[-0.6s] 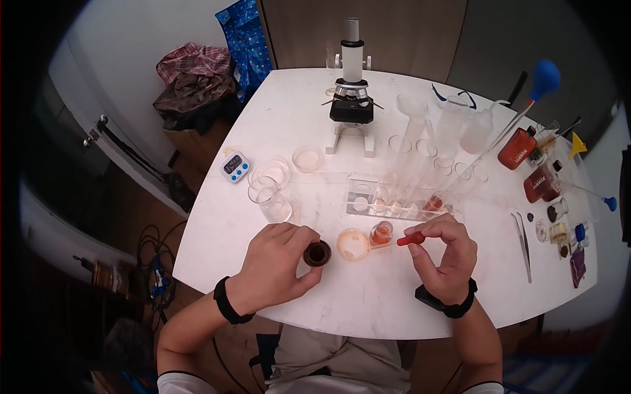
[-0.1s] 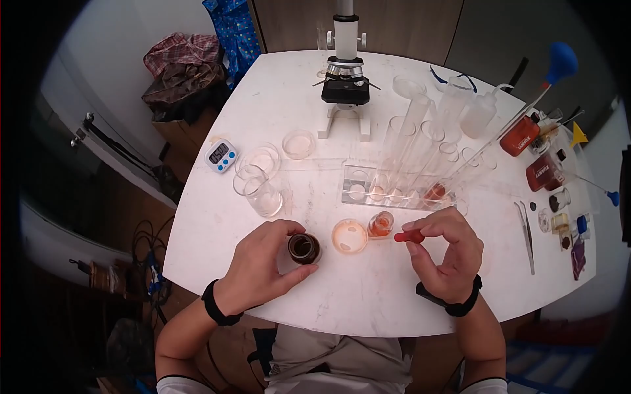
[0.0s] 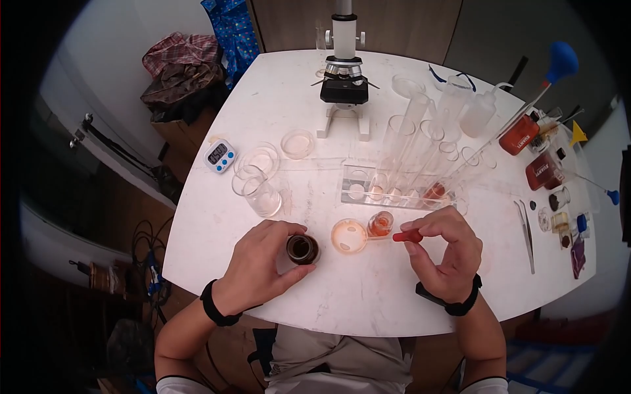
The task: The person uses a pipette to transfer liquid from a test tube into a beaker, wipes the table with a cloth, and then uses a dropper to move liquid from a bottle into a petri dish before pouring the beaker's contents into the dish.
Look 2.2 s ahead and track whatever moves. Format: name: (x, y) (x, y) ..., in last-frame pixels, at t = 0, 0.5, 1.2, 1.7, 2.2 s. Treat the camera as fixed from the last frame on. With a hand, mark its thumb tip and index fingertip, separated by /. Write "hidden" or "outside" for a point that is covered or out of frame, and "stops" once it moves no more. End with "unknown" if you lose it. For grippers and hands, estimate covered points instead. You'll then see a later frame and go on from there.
amber glass bottle: (301, 249) (311, 238) (332, 232) (336, 233) (338, 233)
dropper with red bulb: (400, 236) (391, 238) (376, 240) stops
left hand: (307, 264)/(299, 233) (308, 253)/(311, 223) (321, 247)/(331, 218) (324, 247)/(336, 220) (326, 249)/(339, 220)
right hand: (415, 241)/(425, 230) (402, 244)/(409, 235) (388, 249)/(392, 240) (386, 248)/(389, 237) (386, 248)/(388, 235)

